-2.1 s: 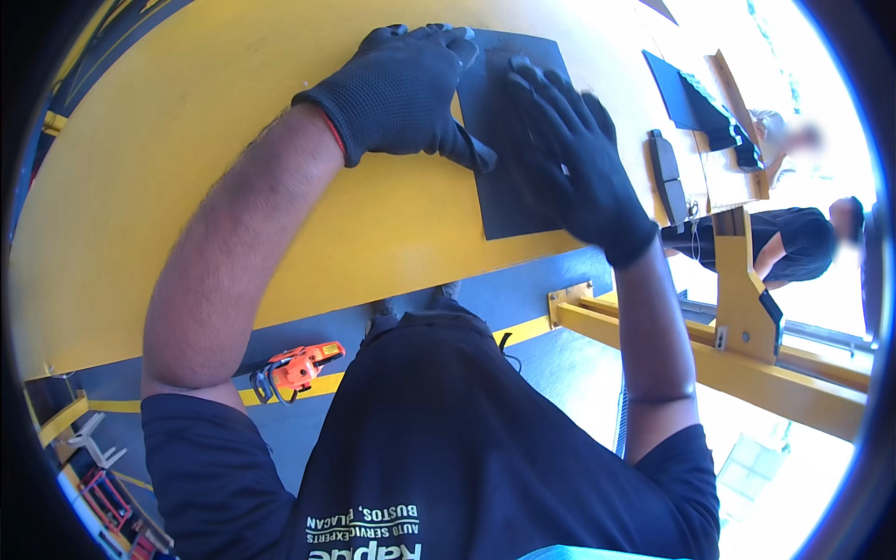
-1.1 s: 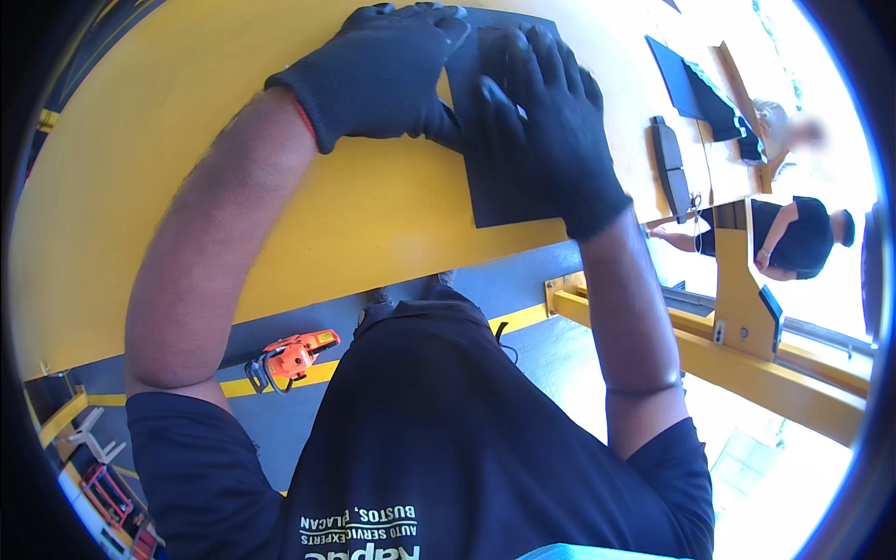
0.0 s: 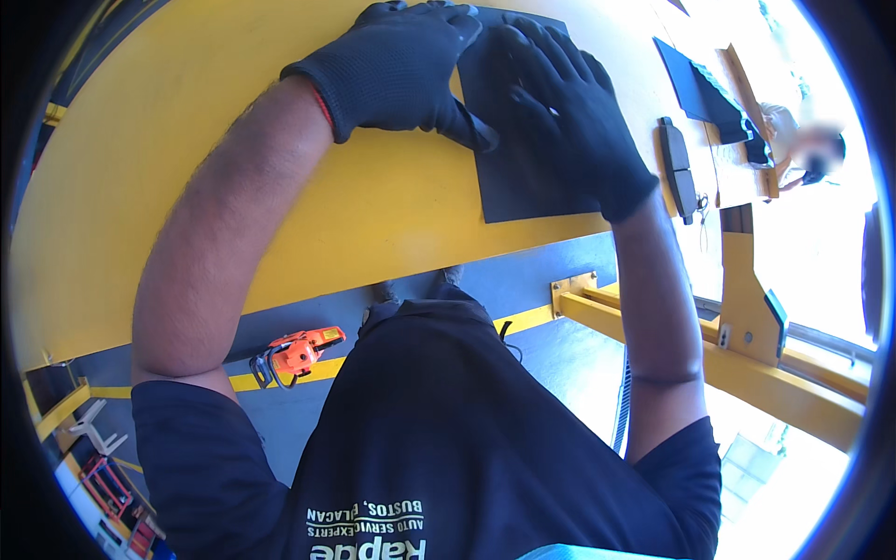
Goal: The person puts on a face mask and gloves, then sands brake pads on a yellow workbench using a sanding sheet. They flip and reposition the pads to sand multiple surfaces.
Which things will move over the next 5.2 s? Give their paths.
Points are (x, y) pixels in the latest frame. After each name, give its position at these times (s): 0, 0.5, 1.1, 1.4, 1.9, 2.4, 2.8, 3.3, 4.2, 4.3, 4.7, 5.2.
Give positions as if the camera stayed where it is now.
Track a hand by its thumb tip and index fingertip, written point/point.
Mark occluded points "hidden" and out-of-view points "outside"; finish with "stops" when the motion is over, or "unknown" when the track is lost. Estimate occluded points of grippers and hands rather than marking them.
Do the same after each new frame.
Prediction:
grey brake pad: (543, 95) (534, 100) (594, 122) (596, 141) (600, 130) (576, 130) (544, 118) (555, 128) (537, 124) (549, 127) (549, 118) (542, 118)
dark sandpaper sheet: (522, 118) (511, 116) (503, 111) (490, 109) (492, 122) (511, 122) (520, 118) (527, 116) (522, 113) (526, 115) (525, 117) (516, 114)
left hand: (481, 137)/(463, 8) (460, 130)/(460, 13) (449, 140)/(450, 19) (437, 140)/(446, 23) (438, 150)/(449, 38) (454, 136)/(461, 31) (480, 143)/(469, 28) stops
right hand: (519, 106)/(510, 44) (515, 100)/(510, 42) (654, 138)/(609, 70) (654, 157)/(610, 82) (658, 149)/(609, 77) (571, 133)/(546, 69) (536, 155)/(536, 94) (576, 179)/(579, 139) (578, 89)/(557, 75) (570, 76)/(546, 63) (534, 100)/(543, 53) (521, 113)/(533, 69)

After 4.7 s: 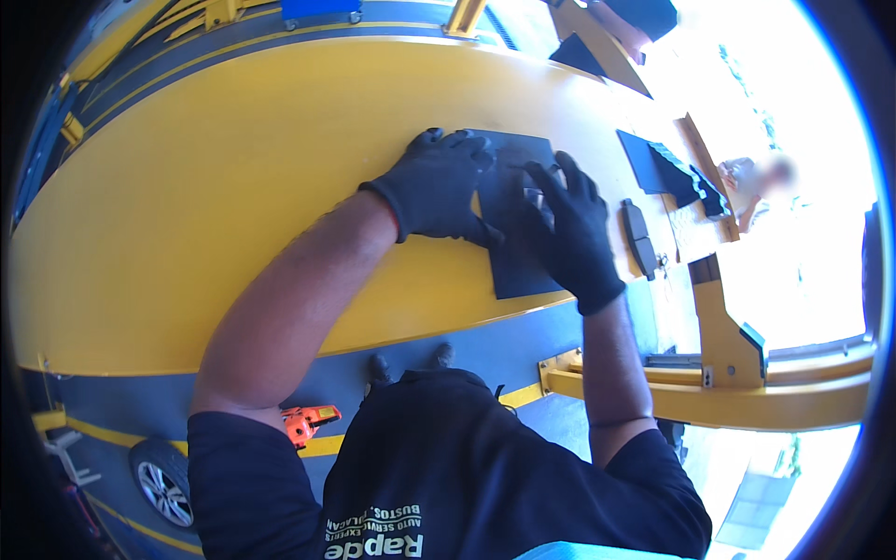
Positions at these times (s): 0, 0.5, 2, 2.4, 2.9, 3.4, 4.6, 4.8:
left hand: (487, 238)/(482, 150) (490, 235)/(482, 148) (467, 218)/(483, 149) (480, 228)/(489, 149) (478, 231)/(484, 152) stops
right hand: (530, 200)/(536, 164) (519, 209)/(527, 176) (516, 220)/(520, 188) (513, 211)/(519, 182) (514, 224)/(521, 192) (518, 208)/(520, 180) (515, 226)/(522, 197) (517, 202)/(525, 181)

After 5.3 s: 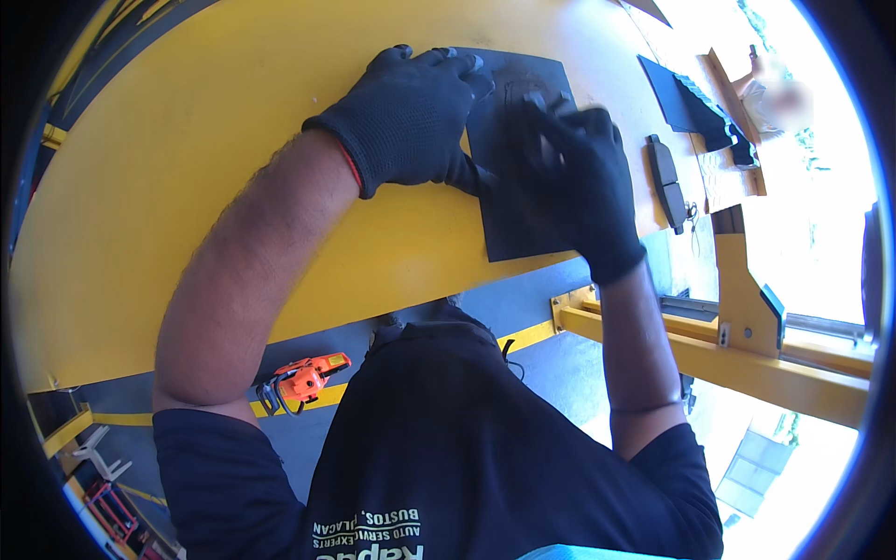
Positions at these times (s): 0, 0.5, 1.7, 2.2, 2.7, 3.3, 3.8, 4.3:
grey brake pad: (552, 146) (569, 168) (641, 188) (622, 180) (654, 169) (659, 166) (574, 156) (558, 159)
left hand: (482, 174)/(484, 71) (473, 177)/(483, 74) (464, 183)/(465, 75) (453, 180)/(463, 84) (461, 170)/(459, 82) (479, 195)/(473, 87) unknown
right hand: (525, 148)/(530, 115) (536, 163)/(542, 123) (668, 181)/(634, 117) (647, 166)/(619, 120) (672, 166)/(657, 119) (690, 167)/(661, 106) (553, 156)/(553, 120) (536, 159)/(542, 124)

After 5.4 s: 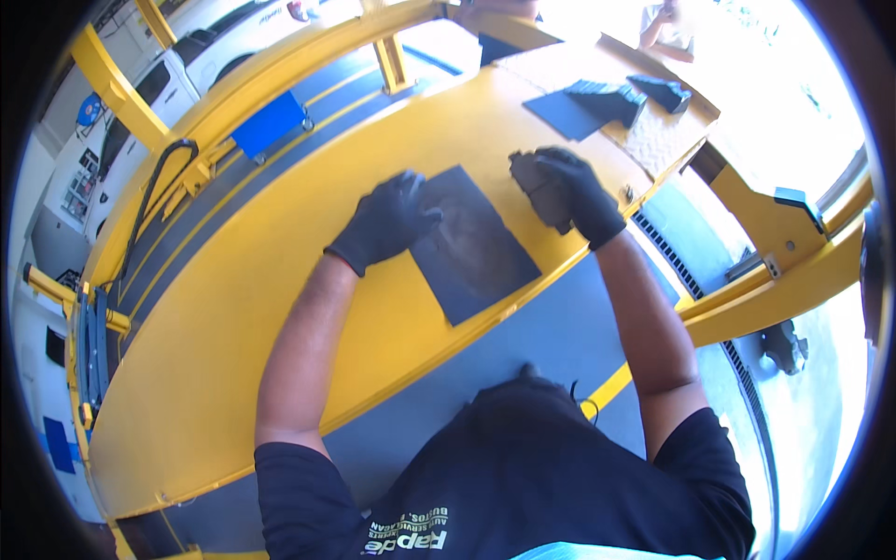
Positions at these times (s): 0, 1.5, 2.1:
grey brake pad: (542, 190) (516, 167) (506, 164)
dark sandpaper sheet: (466, 244) (452, 261) (465, 272)
left hand: (433, 218)/(411, 179) (401, 268)/(379, 229) (418, 281)/(394, 239)
right hand: (538, 167)/(531, 159) (516, 188)/(530, 154) (549, 291)/(530, 277)

